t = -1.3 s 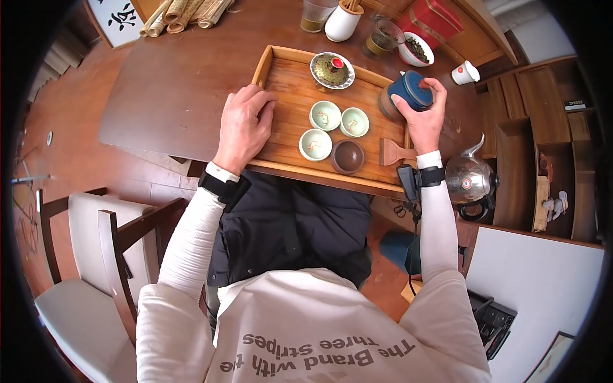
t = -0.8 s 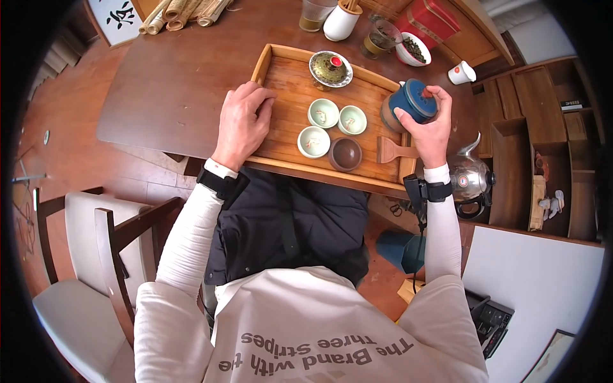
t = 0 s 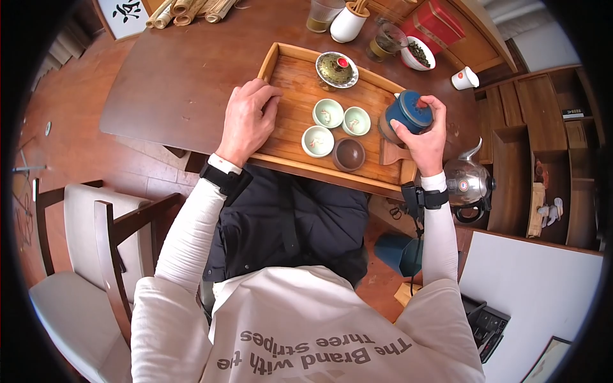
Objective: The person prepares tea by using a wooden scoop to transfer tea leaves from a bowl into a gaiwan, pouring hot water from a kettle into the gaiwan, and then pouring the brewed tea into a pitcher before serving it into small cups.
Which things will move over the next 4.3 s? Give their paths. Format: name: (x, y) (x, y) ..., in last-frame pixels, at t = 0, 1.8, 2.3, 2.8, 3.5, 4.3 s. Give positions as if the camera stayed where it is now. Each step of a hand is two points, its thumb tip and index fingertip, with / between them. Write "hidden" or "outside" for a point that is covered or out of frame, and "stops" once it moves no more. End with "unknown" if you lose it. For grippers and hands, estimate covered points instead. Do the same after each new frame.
blue lidded tea pitcher: (406, 116) (387, 113) (395, 110) (377, 114) stops
right hand: (395, 122)/(420, 98) (400, 130)/(377, 100) (407, 124)/(383, 93) (391, 129)/(367, 103) stops

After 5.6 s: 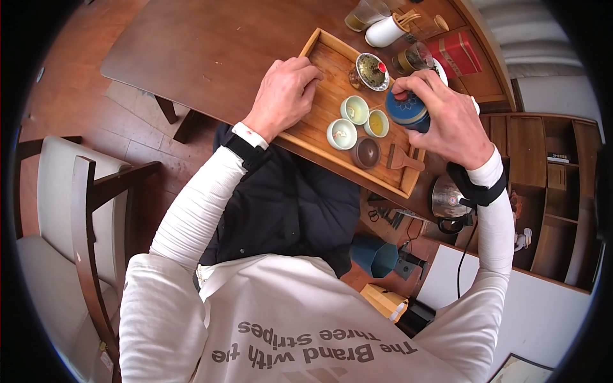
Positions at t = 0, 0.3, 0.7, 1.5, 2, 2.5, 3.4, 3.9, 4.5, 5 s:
blue lidded tea pitcher: (408, 108) (394, 110) (392, 110) (388, 110) (385, 111) (387, 112) (388, 133) (394, 132) (377, 136) (381, 133)
right hand: (416, 125)/(401, 89) (407, 125)/(388, 92) (406, 123)/(385, 90) (400, 124)/(380, 93) (397, 125)/(377, 95) (395, 129)/(380, 96) (399, 152)/(379, 121) (405, 153)/(385, 120) (391, 154)/(367, 126) (392, 154)/(371, 124)

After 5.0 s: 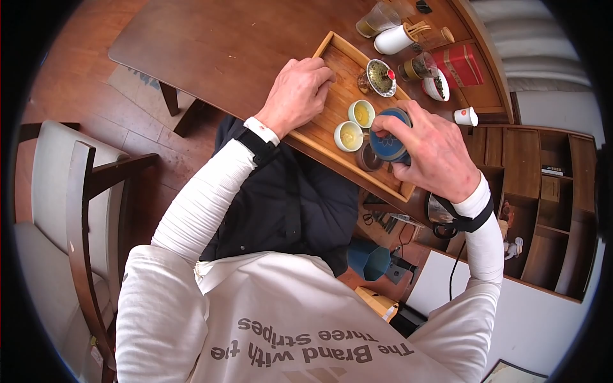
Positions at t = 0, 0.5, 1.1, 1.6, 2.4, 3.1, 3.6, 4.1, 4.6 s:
blue lidded tea pitcher: (391, 137) (380, 138) (380, 138) (379, 137) (398, 158) (425, 160) (409, 161) stops
right hand: (400, 157)/(383, 128) (394, 156)/(373, 128) (393, 155)/(371, 126) (390, 155)/(370, 126) (406, 174)/(393, 149) (433, 178)/(420, 149) (418, 177)/(404, 153) stops

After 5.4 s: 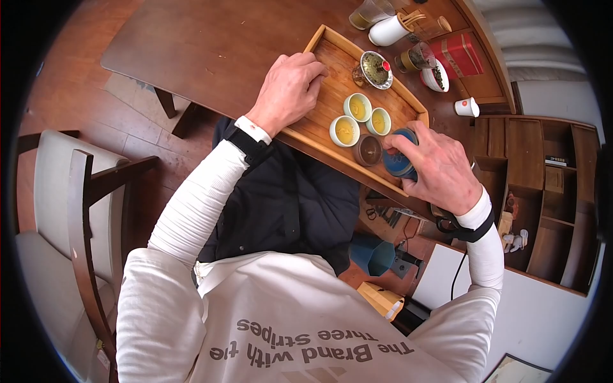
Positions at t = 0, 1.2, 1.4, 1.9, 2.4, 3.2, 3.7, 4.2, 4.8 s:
blue lidded tea pitcher: (400, 155) (402, 154) (398, 154) (396, 154) (403, 152) (427, 106) (420, 112) stops
left hand: (319, 77)/(321, 73) (318, 77)/(322, 73) (319, 77)/(321, 73) (319, 77)/(322, 73) (320, 77)/(323, 74) (324, 80)/(327, 78) (322, 80)/(325, 79) (323, 81)/(327, 79) (338, 122)/(340, 99)
right hand: (412, 171)/(395, 147) (411, 169)/(396, 146) (409, 169)/(393, 147) (407, 169)/(392, 146) (406, 172)/(404, 141) (424, 112)/(446, 96) (421, 124)/(441, 106) (436, 171)/(431, 169) (430, 168)/(420, 169)

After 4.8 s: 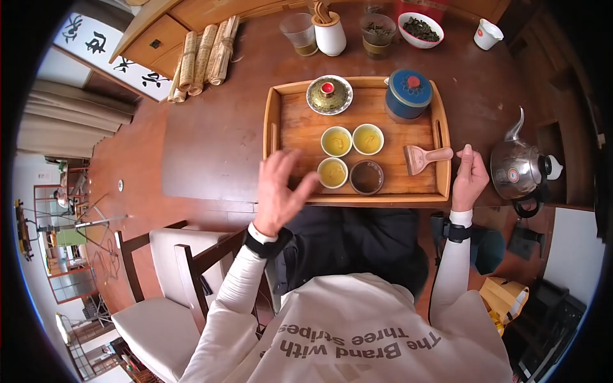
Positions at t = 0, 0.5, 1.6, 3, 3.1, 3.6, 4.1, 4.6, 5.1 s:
pale green teacup: (332, 172) (332, 172) (326, 94) (331, 174) stops
bamboo tea tongs: (323, 14) (323, 14) (323, 14) (323, 14) (323, 14) (323, 14) (323, 14) (321, 11) outside
left hand: (312, 174)/(301, 155) (337, 188)/(322, 161) (335, 119)/(307, 72) (333, 190)/(320, 162) (334, 190)/(321, 162) (337, 195)/(316, 160) (288, 160)/(283, 162) stops
right hand: (467, 148)/(459, 155) (465, 148)/(458, 153) (465, 146)/(457, 151) (464, 146)/(457, 152) (464, 145)/(457, 152) (470, 142)/(463, 154) (328, 18)/(354, 15) (309, 17)/(328, 14) outside

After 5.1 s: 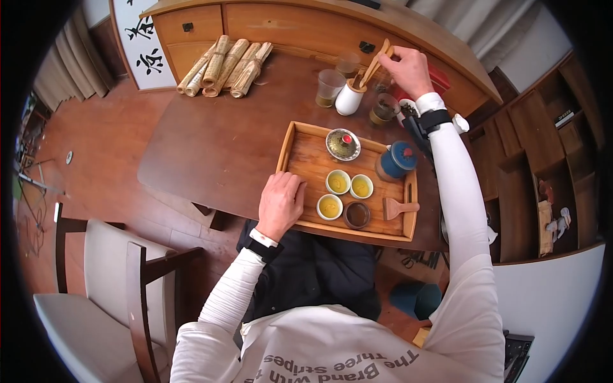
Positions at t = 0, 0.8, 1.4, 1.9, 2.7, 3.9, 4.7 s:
bamboo tea tongs: (374, 65) (380, 243) (399, 224) (382, 233) (355, 250) (388, 212) (378, 210)
left hand: (304, 184)/(301, 184) (366, 270)/(366, 263) (333, 230)/(332, 226) (352, 237)/(350, 227) (360, 252)/(364, 251) (305, 138)/(299, 128) (300, 153)/(301, 143)
right hand: (380, 53)/(384, 56) (364, 262)/(360, 252) (398, 242)/(396, 234) (385, 245)/(368, 238) (365, 266)/(358, 254) (399, 221)/(399, 212) (390, 216)/(391, 209)

